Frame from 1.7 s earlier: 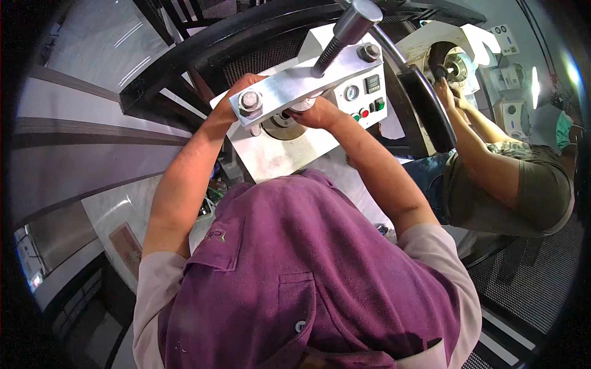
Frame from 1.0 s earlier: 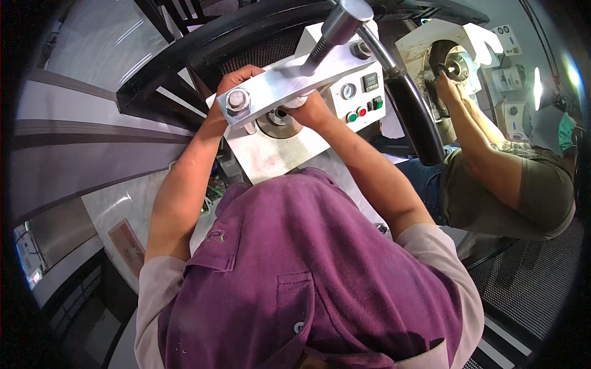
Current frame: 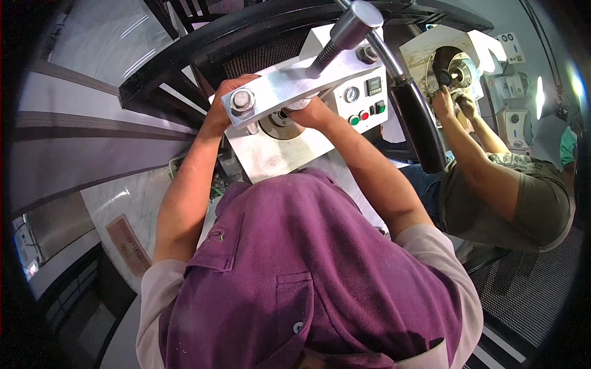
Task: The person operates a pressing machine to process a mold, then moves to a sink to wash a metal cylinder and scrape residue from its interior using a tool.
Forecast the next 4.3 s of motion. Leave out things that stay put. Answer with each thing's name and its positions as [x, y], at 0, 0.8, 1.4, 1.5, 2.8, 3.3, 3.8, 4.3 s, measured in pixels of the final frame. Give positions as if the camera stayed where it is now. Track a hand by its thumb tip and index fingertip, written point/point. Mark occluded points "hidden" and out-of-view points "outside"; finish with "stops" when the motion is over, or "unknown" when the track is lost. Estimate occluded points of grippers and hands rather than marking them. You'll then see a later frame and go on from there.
thin metal scraper knife: hidden hidden hidden hidden [220, 78] [220, 78] [231, 78] [235, 78]
left hand: [259, 96]/[267, 81] [262, 87]/[259, 84] [263, 94]/[268, 81] [258, 95]/[263, 83] [231, 82]/[232, 83] [233, 81]/[232, 83] [245, 79]/[246, 78] [248, 83]/[251, 78]

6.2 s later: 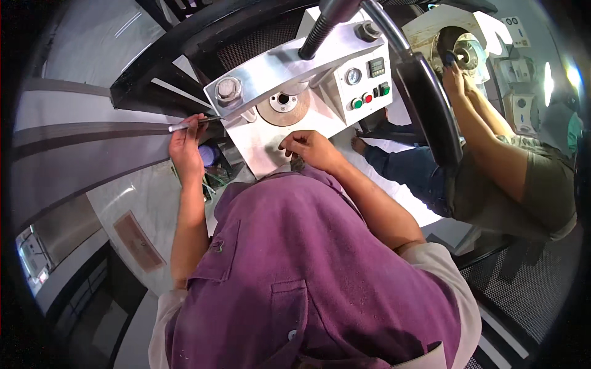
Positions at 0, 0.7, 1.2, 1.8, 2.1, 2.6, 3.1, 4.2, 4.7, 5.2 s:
thin metal scraper knife: [195, 123] [310, 114] [302, 95] [299, 97] [297, 98] [295, 100] hidden [340, 115] [331, 101] [314, 97]
left hand: [191, 121]/[194, 116] [322, 170]/[321, 156] [313, 182]/[310, 174] [310, 181]/[308, 174] [311, 179]/[310, 173] [292, 182]/[292, 176] [293, 184]/[293, 179] [237, 204]/[238, 201] [260, 224]/[252, 221] [266, 222]/[244, 213]
right hand: [286, 142]/[284, 148] [318, 119]/[313, 125] [316, 99]/[308, 91] [292, 92]/[290, 88] [290, 90]/[289, 87] [303, 98]/[304, 96] [296, 100]/[294, 96] [318, 104]/[315, 96] [320, 98]/[323, 91] [302, 98]/[300, 89]

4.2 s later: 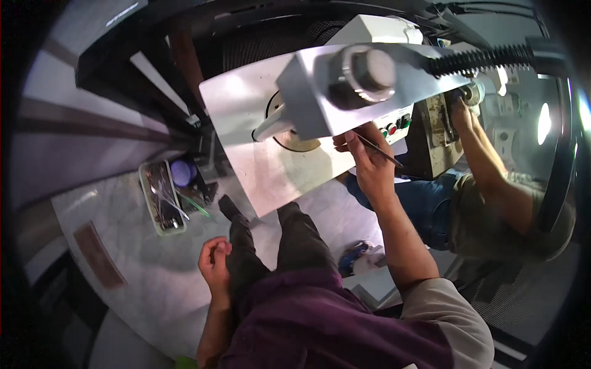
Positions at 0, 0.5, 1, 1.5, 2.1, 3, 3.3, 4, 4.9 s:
thin metal scraper knife: [374, 148] [362, 130] [347, 122] [319, 153] [314, 105] [335, 113] [325, 101] [332, 245] [346, 227]
left hand: [221, 242]/[222, 238] [238, 258]/[228, 254] [243, 255]/[218, 244] [244, 257]/[220, 248] [248, 258]/[223, 250] [244, 259]/[223, 255] [246, 258]/[225, 254] [208, 229]/[211, 237] [256, 85]/[266, 71]
right hand: [350, 131]/[344, 121] [351, 124]/[351, 116] [332, 120]/[330, 109] [313, 148]/[312, 135] [297, 112]/[308, 109] [320, 110]/[317, 110] [311, 109]/[316, 115] [332, 251]/[333, 243] [344, 235]/[342, 234]

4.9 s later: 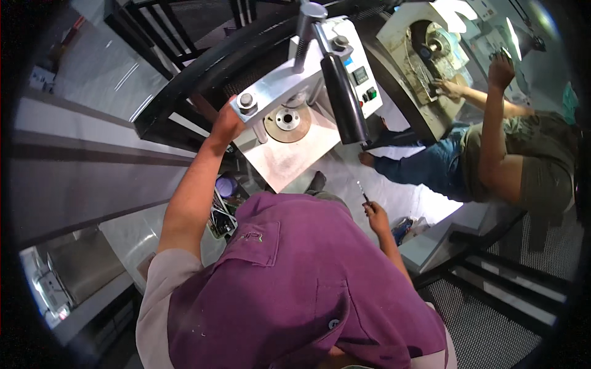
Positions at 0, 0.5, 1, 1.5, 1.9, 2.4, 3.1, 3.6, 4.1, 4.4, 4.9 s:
thin metal scraper knife: [366, 197] [369, 213] [371, 204] [370, 201] [369, 202] [368, 206] [369, 204] [372, 201] [372, 198] [372, 198] [343, 170]
left hand: [252, 109]/[255, 99] [264, 113]/[265, 98] [258, 113]/[259, 100] [245, 120]/[244, 107] [247, 127]/[249, 115] [235, 131]/[235, 121] [238, 127]/[237, 117] [241, 125]/[241, 119] [258, 124]/[260, 113] [269, 116]/[274, 104] [271, 110]/[276, 97]
right hand: [365, 204]/[365, 204] [368, 217]/[367, 219] [370, 210]/[370, 213] [368, 207]/[368, 210] [369, 208]/[369, 211] [369, 212]/[369, 214] [369, 210]/[368, 212] [371, 207]/[371, 209] [371, 203]/[371, 205] [367, 192]/[365, 191] [356, 185]/[356, 181]

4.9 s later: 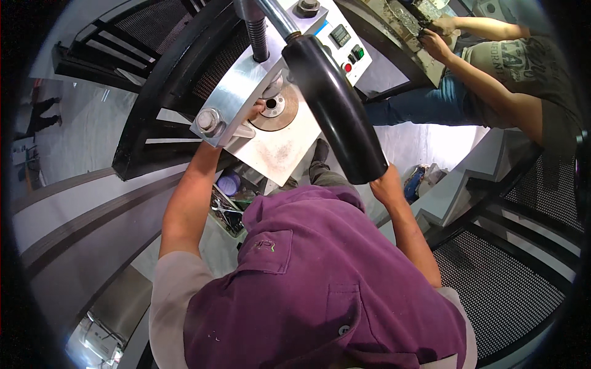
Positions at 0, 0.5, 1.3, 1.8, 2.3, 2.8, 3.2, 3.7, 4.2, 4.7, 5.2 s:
thin metal scraper knife: [345, 144] [299, 120] [275, 125] [271, 144] [252, 180] [227, 174] stops
left hand: [249, 98]/[251, 82] [184, 176]/[198, 186] [224, 169]/[227, 169] [254, 176]/[258, 165] [251, 172]/[265, 167] [234, 178]/[244, 180] [239, 174]/[246, 177] [241, 174]/[247, 175] [240, 175]/[245, 176] stops
right hand: [363, 159]/[362, 154] [310, 125]/[309, 118] [280, 122]/[283, 115] [280, 157]/[286, 153] [276, 168]/[273, 162] [267, 131]/[268, 126] [269, 131]/[270, 128] [269, 137]/[268, 132] [278, 125]/[280, 124] [271, 135]/[267, 128] [272, 103]/[266, 97]

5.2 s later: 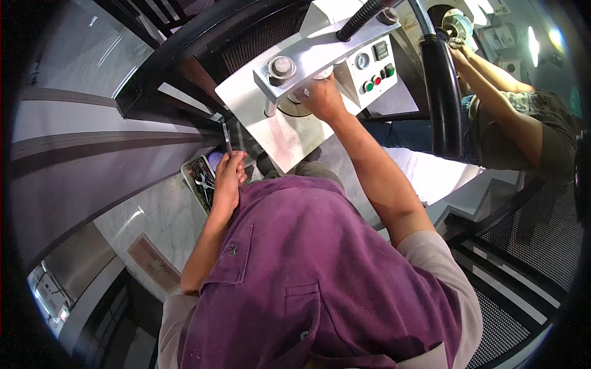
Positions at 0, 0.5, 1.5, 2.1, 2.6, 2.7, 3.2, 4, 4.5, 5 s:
thin metal scraper knife: [228, 144] [226, 145] [346, 121] [331, 101] [319, 104] [318, 104] [310, 92] hidden hidden hidden
small white stick: hidden hidden hidden [275, 156] [278, 156] [276, 156] [251, 129] hidden hidden hidden
left hand: [239, 152]/[243, 153] [237, 154]/[242, 155] [308, 149]/[304, 122] [276, 154]/[278, 149] [277, 153]/[280, 149] [276, 153]/[279, 149] [247, 123]/[252, 121] [280, 65]/[285, 55] [290, 56]/[294, 48] [287, 58]/[293, 51]
right hand: [297, 90]/[294, 82] [294, 91]/[290, 86] [316, 122]/[316, 119] [311, 101]/[310, 97] [304, 106]/[305, 93] [303, 105]/[304, 93] [302, 92]/[306, 85] [299, 77]/[303, 77] [292, 68]/[290, 61] [293, 66]/[290, 60]

